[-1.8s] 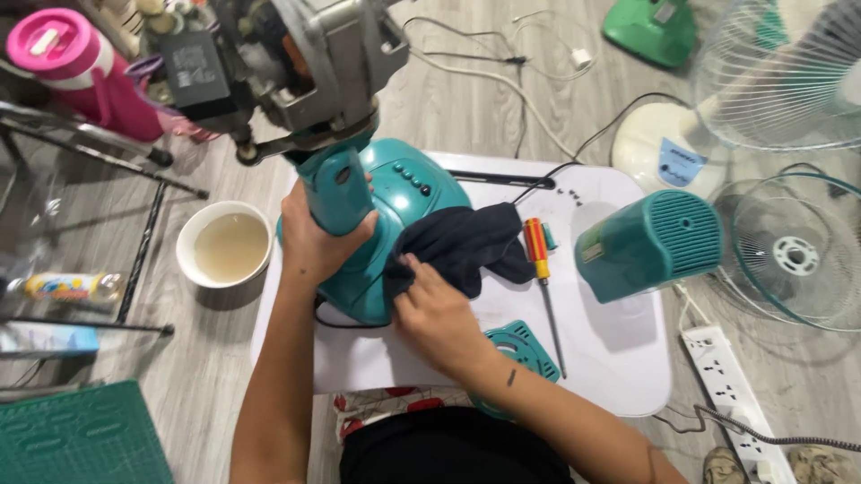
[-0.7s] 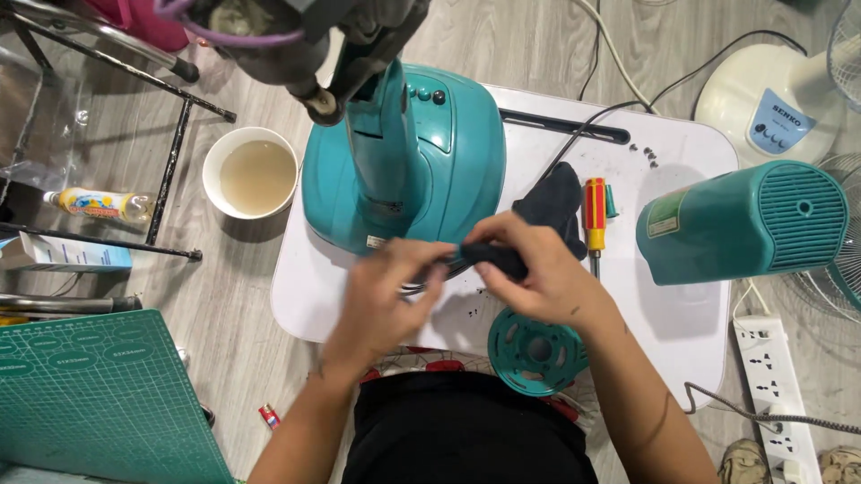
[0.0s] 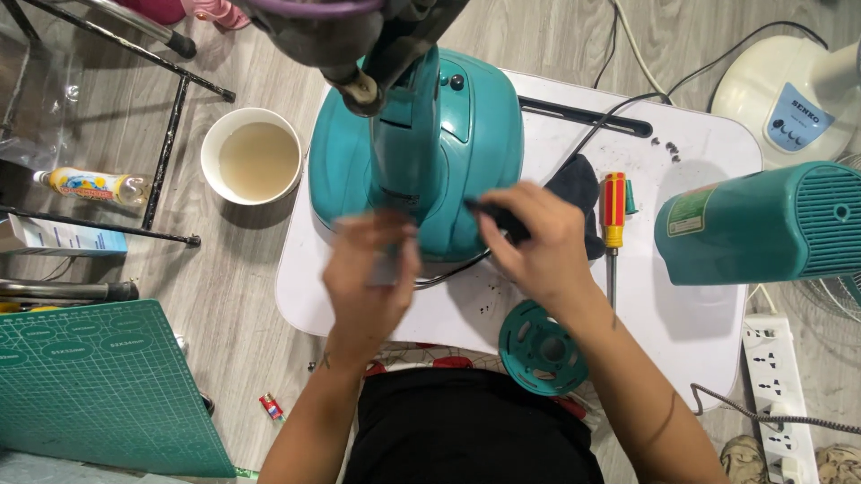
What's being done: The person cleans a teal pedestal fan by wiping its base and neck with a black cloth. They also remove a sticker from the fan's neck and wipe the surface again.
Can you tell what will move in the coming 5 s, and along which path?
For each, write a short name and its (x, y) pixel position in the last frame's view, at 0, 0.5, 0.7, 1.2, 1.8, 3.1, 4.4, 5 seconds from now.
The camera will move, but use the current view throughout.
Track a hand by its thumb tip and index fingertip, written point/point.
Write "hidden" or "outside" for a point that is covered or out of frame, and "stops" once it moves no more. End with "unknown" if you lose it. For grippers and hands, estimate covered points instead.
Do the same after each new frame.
black cloth: (562, 204) (551, 223) (555, 221) (554, 224) (558, 225) (549, 229) (547, 242) (547, 231)
left hand: (417, 239)/(413, 223) (417, 206)/(371, 148) (419, 207)/(372, 149) (418, 206)/(373, 148) (419, 207)/(374, 150) (417, 207)/(372, 152) (417, 208)/(373, 153) (469, 325)/(465, 285)
right hand: (476, 218)/(475, 202) (448, 235)/(438, 201) (453, 224)/(441, 190) (442, 244)/(438, 201) (449, 212)/(450, 165) (459, 195)/(448, 150) (464, 247)/(439, 205) (555, 164)/(549, 103)

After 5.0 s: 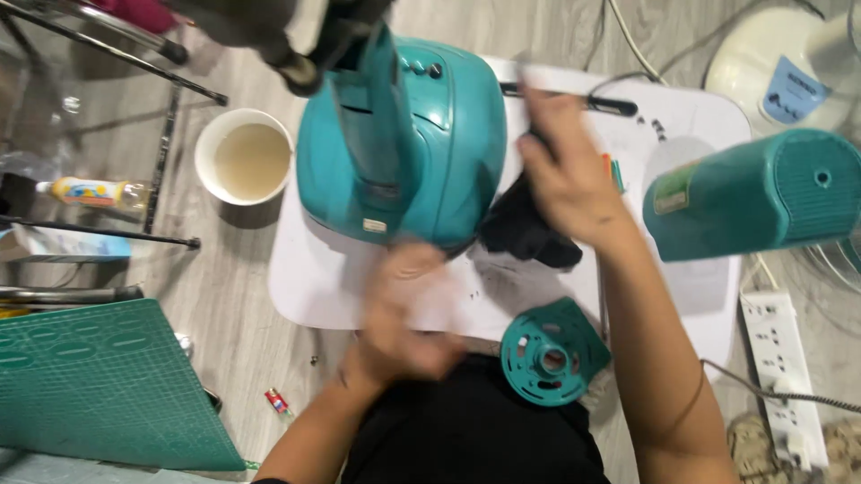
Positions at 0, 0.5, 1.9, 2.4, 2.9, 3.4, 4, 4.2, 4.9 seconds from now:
teal pedestal fan body: (378, 128) (378, 128) (378, 128) (378, 128) (397, 124) stops
black cloth: (525, 215) (673, 188) (584, 189) (599, 190) (587, 183) (582, 177) (567, 184) (564, 178) (562, 169)
round teal slotted motor cover plate: (552, 356) (545, 286) (527, 290) stops
left hand: (452, 310)/(443, 270) (504, 344)/(528, 319) (480, 248)/(485, 228) (417, 216)/(405, 196) (451, 143)/(369, 62) (449, 143)/(376, 72) (434, 139)/(344, 65) stops
right hand: (529, 149)/(518, 89) (785, 121)/(814, 86) (506, 250)/(496, 224) (487, 205)/(469, 189) (465, 159)/(457, 150) (458, 167)/(460, 162) (444, 153)/(441, 154) (435, 134)/(437, 139) (435, 114)/(434, 129)

